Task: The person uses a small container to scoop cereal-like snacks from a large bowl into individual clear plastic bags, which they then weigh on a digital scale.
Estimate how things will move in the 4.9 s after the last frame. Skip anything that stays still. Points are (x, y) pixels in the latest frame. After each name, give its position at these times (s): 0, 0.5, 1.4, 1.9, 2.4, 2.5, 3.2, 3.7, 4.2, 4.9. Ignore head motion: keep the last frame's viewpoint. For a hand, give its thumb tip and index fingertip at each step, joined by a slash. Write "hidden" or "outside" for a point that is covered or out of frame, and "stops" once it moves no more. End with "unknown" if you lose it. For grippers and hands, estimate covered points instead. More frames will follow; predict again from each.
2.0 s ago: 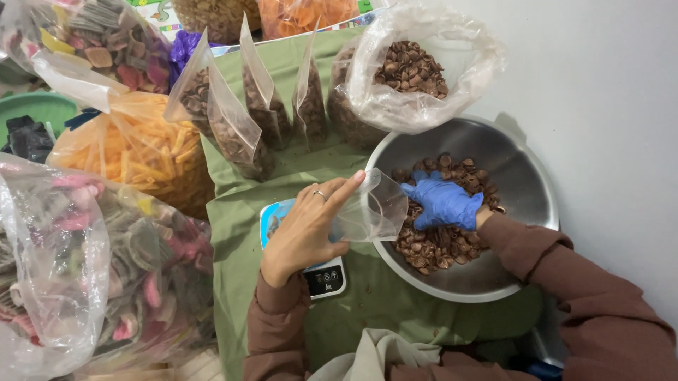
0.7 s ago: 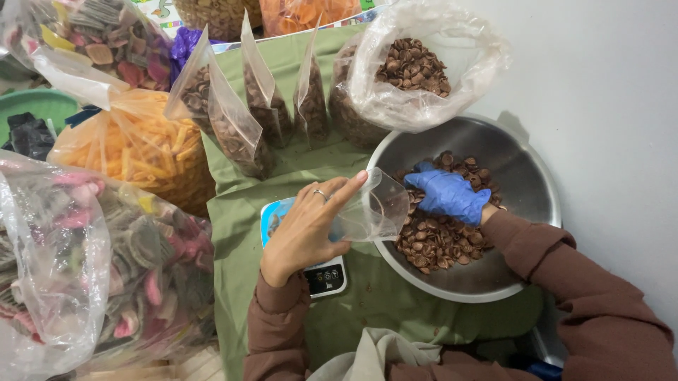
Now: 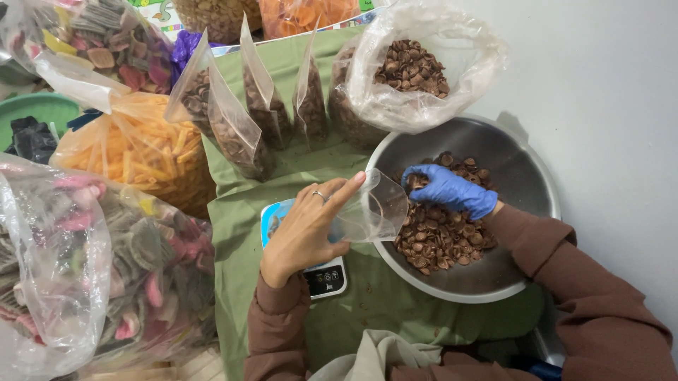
handful of brown cereal shells: (418, 182) (423, 171) (427, 172) (427, 172) (427, 173) (427, 173) (428, 173) (428, 175) (436, 164) (414, 174)
left hand: (346, 241)/(360, 175) (338, 235)/(345, 168) (350, 236)/(361, 169) (351, 239)/(368, 176) (351, 242)/(378, 185) (351, 242)/(379, 185) (350, 240)/(378, 184) (351, 241)/(377, 181) (369, 248)/(374, 176) (371, 246)/(375, 174)
right hand: (410, 196)/(401, 175) (413, 167)/(406, 152) (439, 155)/(411, 149) (436, 145)/(411, 151) (421, 165)/(396, 154) (423, 165)/(399, 155) (430, 148)/(408, 152) (430, 147)/(409, 154) (443, 133)/(427, 139) (437, 145)/(409, 153)

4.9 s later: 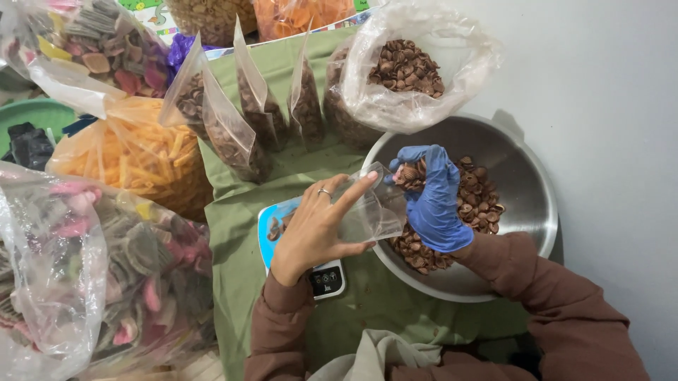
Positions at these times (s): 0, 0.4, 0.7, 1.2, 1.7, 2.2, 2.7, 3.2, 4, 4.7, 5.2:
handful of brown cereal shells: (411, 175) (405, 181) (404, 182) (400, 185) hidden hidden hidden hidden hidden hidden hidden
handful of brown cereal shells: hidden hidden hidden hidden hidden hidden hidden hidden (415, 186) (427, 166) (432, 165)
left hand: (369, 248)/(371, 175) (368, 248)/(372, 175) (369, 248)/(372, 175) (369, 248)/(372, 175) (367, 249)/(373, 176) (361, 245)/(372, 178) (346, 240)/(373, 183) (351, 243)/(375, 183) (352, 245)/(373, 181) (352, 244)/(371, 180) (354, 239)/(369, 177)
right hand: (433, 145)/(406, 153) (411, 150)/(401, 156) (414, 147)/(402, 164) (429, 146)/(404, 158) (419, 155)/(415, 138) (402, 211)/(406, 156) (413, 220)/(394, 182) (418, 215)/(399, 190) (414, 201)/(394, 184) (429, 156)/(415, 144) (441, 129)/(429, 140)

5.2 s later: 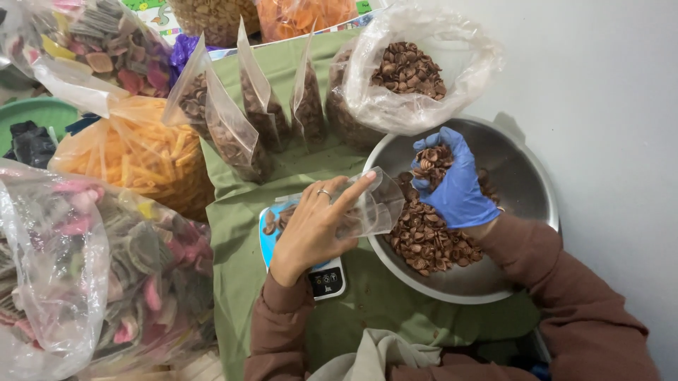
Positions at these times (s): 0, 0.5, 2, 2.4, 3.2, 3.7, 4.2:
handful of brown cereal shells: (432, 165) (407, 188) (411, 193) stops
right hand: (442, 129)/(430, 139) (425, 151)/(417, 164) (397, 176)/(389, 189) (397, 176)/(390, 188) (394, 177)/(391, 192) (394, 176)/(389, 185) (399, 176)/(391, 182)

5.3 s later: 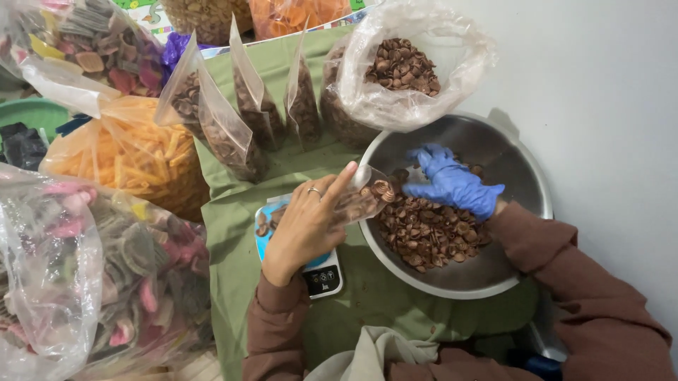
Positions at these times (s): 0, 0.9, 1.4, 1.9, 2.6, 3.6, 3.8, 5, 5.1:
handful of brown cereal shells: hidden hidden hidden hidden (410, 184) (433, 157) (418, 160) (383, 192) (380, 193)
left hand: (336, 230)/(350, 168) (339, 235)/(353, 171) (340, 235)/(352, 171) (341, 237)/(354, 170) (343, 235)/(354, 171) (346, 235)/(353, 167) (353, 238)/(352, 165) stops
right hand: (400, 193)/(406, 160) (405, 219)/(389, 185) (396, 237)/(376, 198) (400, 216)/(389, 188) (402, 198)/(391, 184) (443, 120)/(426, 134) (432, 118)/(417, 135) (389, 157)/(376, 150) (389, 159)/(369, 147)

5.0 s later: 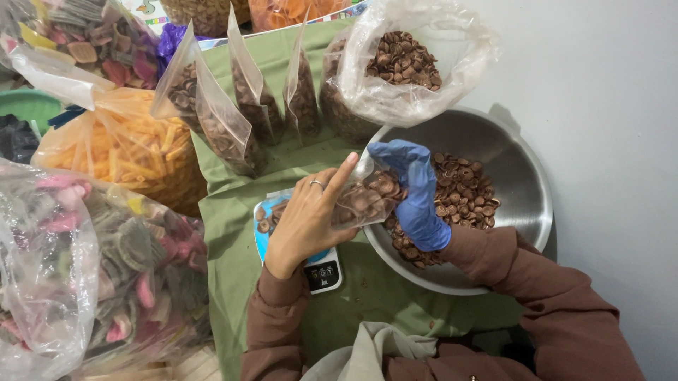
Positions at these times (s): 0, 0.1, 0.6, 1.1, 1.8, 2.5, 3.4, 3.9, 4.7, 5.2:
clear plastic zip pouch: (329, 204) (329, 204) (330, 205) (331, 202) (295, 214) (323, 200) (345, 197) (341, 203) stops
handful of brown cereal shells: (386, 187) (383, 188) (368, 196) hidden hidden hidden hidden hidden hidden hidden
left hand: (355, 229)/(352, 157) (355, 228)/(352, 157) (352, 229)/(354, 159) (355, 219)/(315, 151) (308, 277)/(240, 150) (326, 236)/(322, 173) (329, 228)/(339, 168) (331, 230)/(344, 172) (334, 230)/(349, 169) (338, 233)/(348, 166)
right hand: (393, 152)/(380, 145) (393, 154)/(372, 142) (377, 160)/(351, 158) (388, 169)/(373, 141) (316, 221)/(299, 175) (400, 222)/(390, 213) (393, 238)/(385, 173) (389, 223)/(387, 187) (385, 217)/(381, 203) (416, 163)/(404, 151)

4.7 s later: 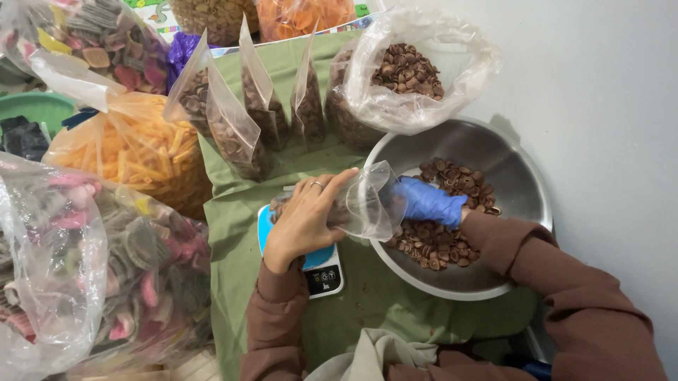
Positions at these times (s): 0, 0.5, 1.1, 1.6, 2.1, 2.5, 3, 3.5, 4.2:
handful of brown cereal shells: hidden (417, 173) (434, 170) (418, 182) (415, 189) (416, 191) (416, 190) (413, 193) (391, 195)
left hand: (336, 232)/(352, 172) (340, 235)/(352, 169) (365, 240)/(352, 166) (364, 238)/(354, 167) (364, 238)/(354, 169) (364, 241)/(356, 167) (366, 243)/(362, 164) stops
right hand: (386, 221)/(383, 208) (417, 168)/(406, 157) (447, 135)/(424, 143) (440, 148)/(416, 157) (412, 166)/(402, 171) (401, 166)/(397, 177) (406, 166)/(402, 171) (406, 168)/(401, 173) (410, 161)/(396, 152)

